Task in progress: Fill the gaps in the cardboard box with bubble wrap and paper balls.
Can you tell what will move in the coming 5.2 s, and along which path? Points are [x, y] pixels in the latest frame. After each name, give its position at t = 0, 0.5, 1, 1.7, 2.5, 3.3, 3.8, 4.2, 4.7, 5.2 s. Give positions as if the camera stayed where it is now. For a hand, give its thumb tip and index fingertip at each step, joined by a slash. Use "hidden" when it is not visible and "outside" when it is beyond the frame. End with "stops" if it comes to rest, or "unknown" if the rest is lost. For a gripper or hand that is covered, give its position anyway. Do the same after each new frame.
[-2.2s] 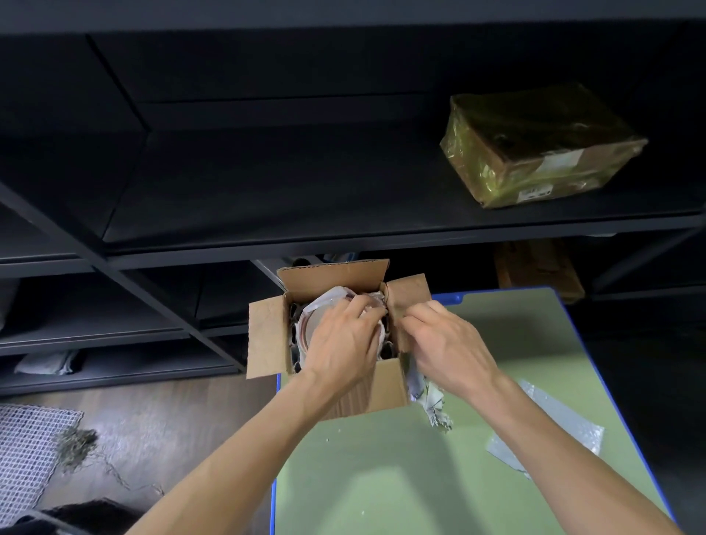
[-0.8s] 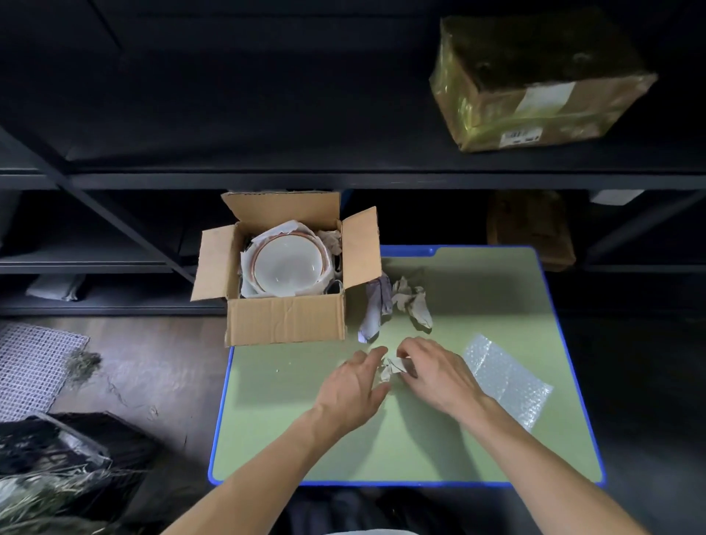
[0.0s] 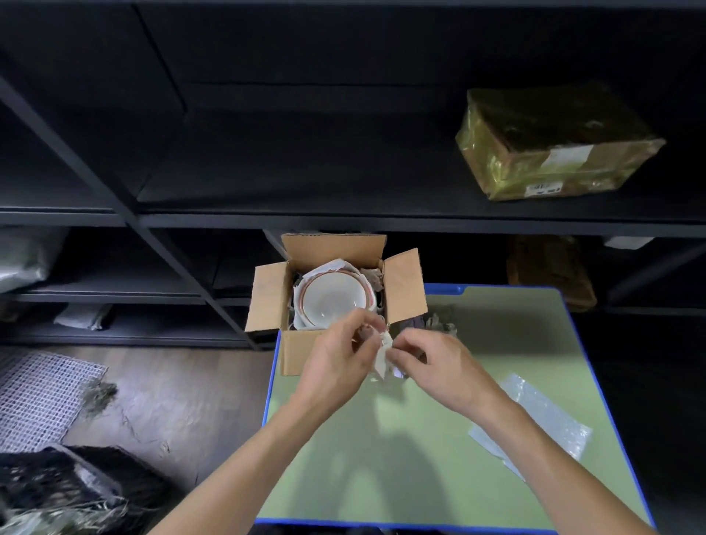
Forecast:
cream crumpled paper ball: [382, 351] [380, 312] [375, 314] [373, 317] [372, 323] [378, 319] stops
off-white crumpled paper ball: [446, 325] [446, 325] [446, 325] [446, 325] [446, 325] [446, 325] [446, 325] [446, 325] [466, 372] [447, 376]
left hand: [376, 337]/[384, 331] [362, 318]/[357, 311] [360, 322]/[363, 318] [359, 318]/[365, 322] [372, 326]/[366, 322] [365, 330]/[361, 334] [437, 383]/[437, 373] [438, 398]/[438, 379] [442, 395]/[434, 374] [445, 367]/[446, 368]
right hand: [388, 353]/[397, 360] [392, 310]/[385, 295] [384, 303]/[379, 292] [402, 327]/[389, 324] [392, 340]/[394, 346] [405, 337]/[404, 344] [465, 387]/[456, 382] [464, 368]/[449, 345] [466, 385]/[458, 375] [450, 377]/[441, 353]

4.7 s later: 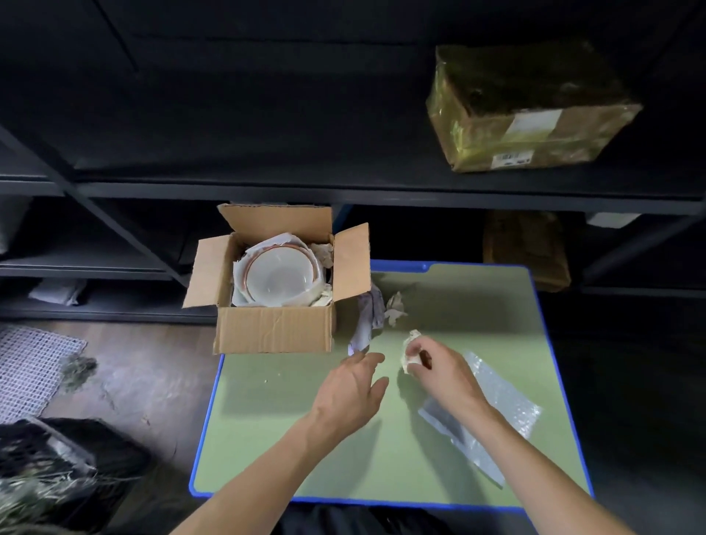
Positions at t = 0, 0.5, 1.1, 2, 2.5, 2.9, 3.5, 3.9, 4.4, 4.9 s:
off-white crumpled paper ball: [411, 351] [377, 356] [253, 310] [234, 245] [239, 245] [239, 246] [246, 249] stops
left hand: [385, 374]/[382, 353] [378, 346]/[380, 347] [262, 311]/[255, 297] [226, 245]/[224, 248] [233, 261]/[234, 266] [224, 294]/[235, 280] [225, 276]/[240, 259] [227, 290]/[240, 280] [295, 312]/[295, 323] [361, 368]/[367, 362]
right hand: [414, 365]/[406, 354] [382, 357]/[375, 332] [271, 306]/[265, 305] [244, 238]/[249, 239] [274, 268]/[247, 251] [270, 286]/[250, 258] [269, 292]/[246, 257] [285, 280]/[261, 255] [326, 301]/[332, 311] [414, 348]/[405, 329]

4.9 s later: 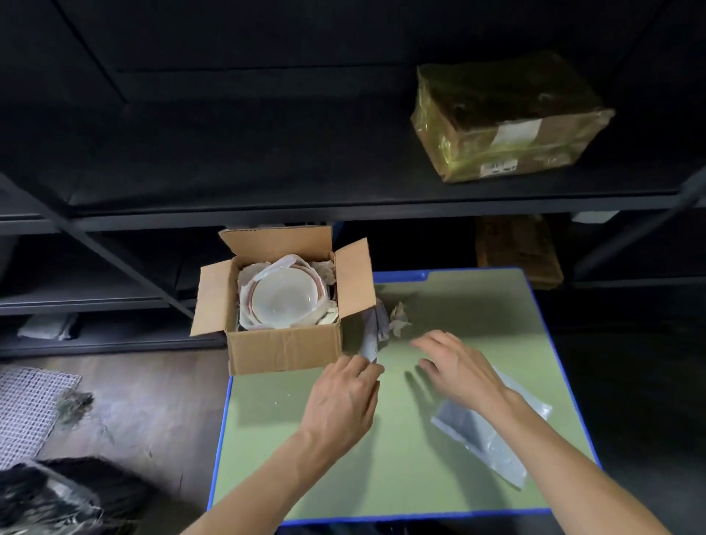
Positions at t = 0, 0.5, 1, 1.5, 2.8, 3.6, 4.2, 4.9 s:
small crumpled paper ball: [398, 320] [404, 335] [409, 365] [380, 363] [256, 306] [238, 311] [243, 317] [238, 325]
left hand: [374, 383]/[379, 376] [377, 388]/[380, 372] [400, 382]/[398, 351] [380, 374]/[379, 350] [238, 311]/[243, 318] [224, 300]/[247, 298] [234, 299]/[231, 303] [236, 305]/[250, 289]
right hand: [423, 358]/[412, 340] [418, 340]/[403, 324] [422, 366]/[421, 360] [395, 366]/[390, 360] [262, 314]/[261, 291] [237, 309]/[247, 296] [237, 310]/[242, 305] [241, 340]/[236, 327]

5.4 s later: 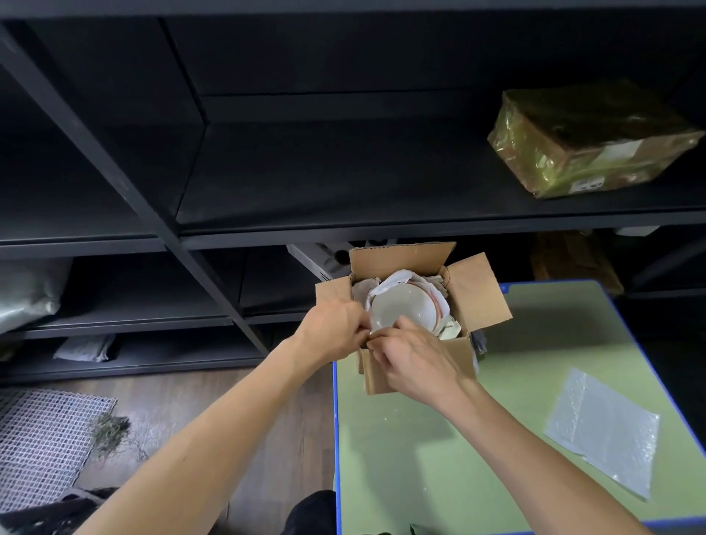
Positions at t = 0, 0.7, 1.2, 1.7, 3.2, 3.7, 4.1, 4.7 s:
left hand: [365, 329]/[360, 337] [362, 312]/[368, 313] [365, 334]/[368, 339] [441, 368]/[431, 383] [359, 332]/[349, 294] [354, 339]/[346, 301] stops
right hand: [382, 348]/[376, 356] [406, 337]/[393, 338] [408, 338]/[401, 344] [475, 375]/[487, 387] [378, 333]/[389, 289] [387, 330]/[387, 285] [386, 329]/[376, 287] [396, 328]/[383, 282]

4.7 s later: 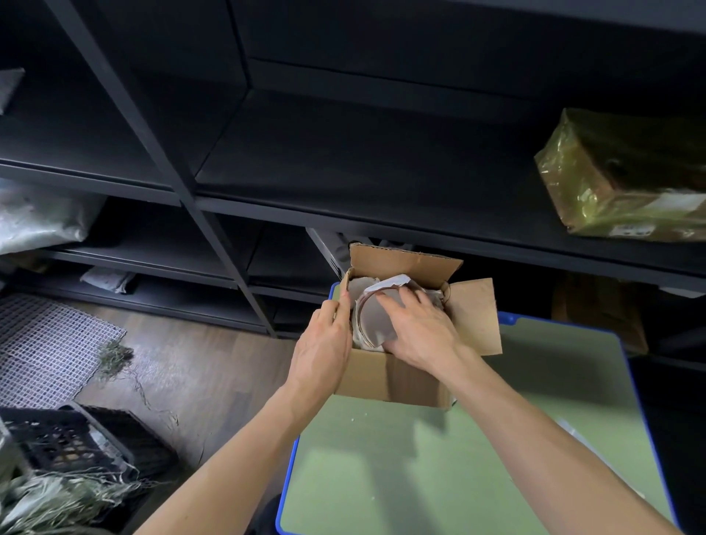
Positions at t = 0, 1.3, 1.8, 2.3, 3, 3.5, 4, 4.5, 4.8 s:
twisted lavender paper strip: hidden [481, 367] [474, 365] [502, 378] [499, 385] [560, 423] [505, 403] [451, 339] [461, 308]
twisted pale lavender paper strip: [465, 376] [465, 376] [465, 376] [484, 391] [489, 403] stops
left hand: [337, 333]/[339, 293] [466, 436]/[473, 428] [448, 442]/[453, 420] [479, 433]/[486, 414] [490, 449]/[501, 419] [528, 443]/[526, 394] [476, 401]/[467, 384] [438, 332]/[445, 318] [445, 290]/[460, 278]
right hand: [381, 335]/[379, 285] [490, 411]/[479, 389] [474, 364]/[465, 352] [518, 399]/[511, 392] [516, 408]/[518, 394] [579, 424]/[574, 419] [493, 406]/[494, 387] [451, 349]/[466, 345] [462, 324]/[478, 323]

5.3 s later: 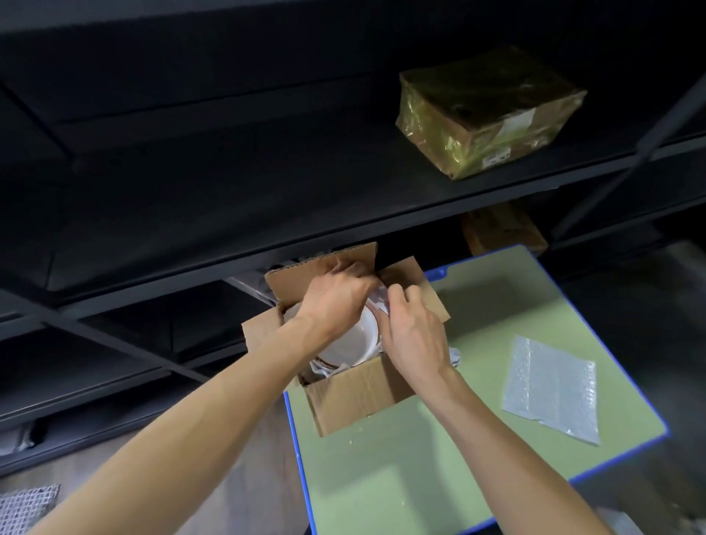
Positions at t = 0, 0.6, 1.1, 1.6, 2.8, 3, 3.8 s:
twisted lavender paper strip: [379, 298] [384, 313] [384, 315] [385, 319] [376, 303] [376, 305] [384, 317]
left hand: [367, 290]/[382, 286] [384, 289]/[381, 289] [383, 309]/[381, 297] [366, 305]/[378, 305] [363, 323]/[362, 331] [365, 319]/[369, 327] [374, 301]/[380, 290]
right hand: [382, 310]/[393, 306] [394, 337]/[391, 327] [392, 345]/[397, 352] [401, 348]/[404, 361] [406, 318]/[386, 312] [406, 324]/[388, 316] [386, 349]/[393, 340]

